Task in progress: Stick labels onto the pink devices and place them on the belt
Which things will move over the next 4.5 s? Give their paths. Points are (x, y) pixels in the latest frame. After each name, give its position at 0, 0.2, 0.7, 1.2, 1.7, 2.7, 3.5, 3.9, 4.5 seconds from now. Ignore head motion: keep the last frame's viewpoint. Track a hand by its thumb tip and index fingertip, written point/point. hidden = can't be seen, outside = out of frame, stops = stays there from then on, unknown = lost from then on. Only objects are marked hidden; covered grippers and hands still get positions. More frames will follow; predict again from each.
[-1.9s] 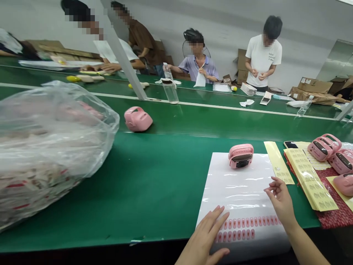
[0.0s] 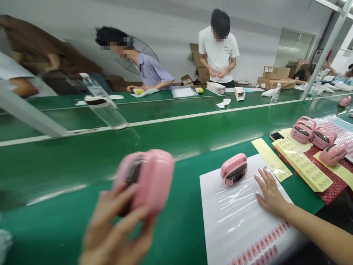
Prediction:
pink device with handle: hidden (252, 252) outside outside (284, 256) outside outside hidden outside
left hand: (165, 221)/(165, 217) (223, 264)/(241, 263) outside/(230, 224) (221, 259)/(247, 227) (219, 234)/(240, 209) (227, 239)/(244, 211) outside/(208, 222) outside/(240, 239) outside/(259, 231)
right hand: (259, 191)/(253, 177) (263, 207)/(260, 184) (279, 231)/(264, 195) (272, 188)/(272, 173) (266, 219)/(267, 202) (262, 218)/(270, 195) (283, 244)/(273, 237) (291, 244)/(277, 211) (279, 241)/(261, 215)

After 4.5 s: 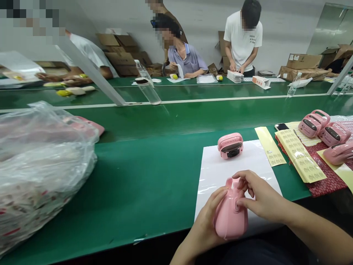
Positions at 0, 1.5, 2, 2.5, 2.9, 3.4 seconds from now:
pink device with handle: (231, 211) hidden (212, 201) (217, 193) (217, 193) (216, 190)
right hand: (241, 203)/(231, 180) (270, 152)/(268, 142) (267, 147)/(270, 141) (224, 192)/(229, 171) (224, 191)/(228, 171) (233, 198)/(232, 188)

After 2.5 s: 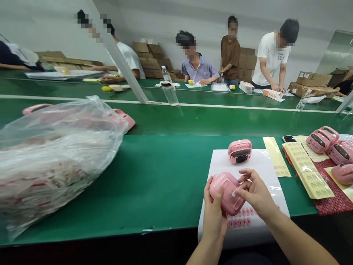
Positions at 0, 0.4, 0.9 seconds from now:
left hand: (221, 182)/(212, 177) (222, 181)/(212, 177) (212, 181)/(213, 176)
right hand: (235, 192)/(239, 173) (235, 191)/(238, 174) (243, 200)/(245, 188)

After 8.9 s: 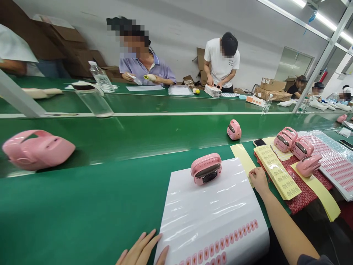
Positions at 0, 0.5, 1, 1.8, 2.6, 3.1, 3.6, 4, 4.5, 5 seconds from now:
pink device with handle: (40, 150) (40, 150) (40, 150) (23, 154) (7, 144) (173, 233) (217, 246) (217, 242) (207, 237) (202, 239)
right hand: (251, 174)/(250, 175) (252, 174)/(251, 175) (255, 169)/(255, 171) (248, 178)/(254, 167) (249, 175)/(254, 164) (208, 218)/(223, 176) (233, 210)/(229, 176) (235, 191)/(238, 173) (217, 228)/(220, 226) (211, 225)/(211, 227)

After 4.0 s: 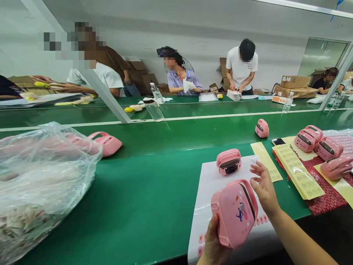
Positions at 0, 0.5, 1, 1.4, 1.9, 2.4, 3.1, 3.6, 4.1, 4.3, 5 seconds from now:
pink device with handle: (234, 212) (226, 202) (223, 204) (223, 204) (223, 204) (222, 204) (221, 205) (218, 206) (217, 205) (218, 205) (215, 206)
left hand: (212, 209)/(227, 200) (214, 197)/(213, 184) (216, 197)/(209, 187) (216, 196)/(209, 186) (215, 196)/(209, 187) (213, 195)/(210, 187) (213, 195)/(212, 186) (211, 194)/(213, 187) (208, 193)/(209, 187) stops
right hand: (250, 179)/(254, 165) (234, 200)/(237, 201) (230, 200)/(231, 202) (229, 199)/(230, 201) (229, 200)/(229, 202) (229, 199)/(229, 201) (230, 202)/(225, 205) (230, 208)/(222, 214) (226, 199)/(231, 186) (224, 201)/(228, 188) (228, 203)/(224, 206)

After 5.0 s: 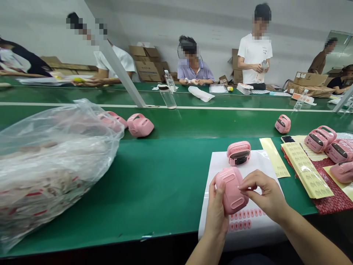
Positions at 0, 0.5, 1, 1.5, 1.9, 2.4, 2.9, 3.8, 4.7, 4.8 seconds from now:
pink device with handle: (232, 190) (232, 191) (233, 190) (238, 190) (247, 190) (247, 190) (246, 189) (246, 189) (257, 227) (256, 240)
left hand: (223, 179)/(221, 174) (224, 180)/(222, 174) (225, 179)/(222, 174) (230, 178)/(226, 172) (241, 177)/(235, 171) (241, 177)/(236, 170) (240, 176)/(236, 170) (241, 175)/(236, 169) (250, 209)/(244, 197) (250, 221)/(244, 207)
right hand: (241, 189)/(238, 191) (239, 187)/(237, 185) (238, 191)/(239, 191) (244, 190)/(244, 189) (252, 193)/(253, 193) (254, 191)/(254, 192) (253, 196)/(253, 198) (253, 188)/(254, 190) (265, 226)/(266, 232) (266, 239)/(267, 245)

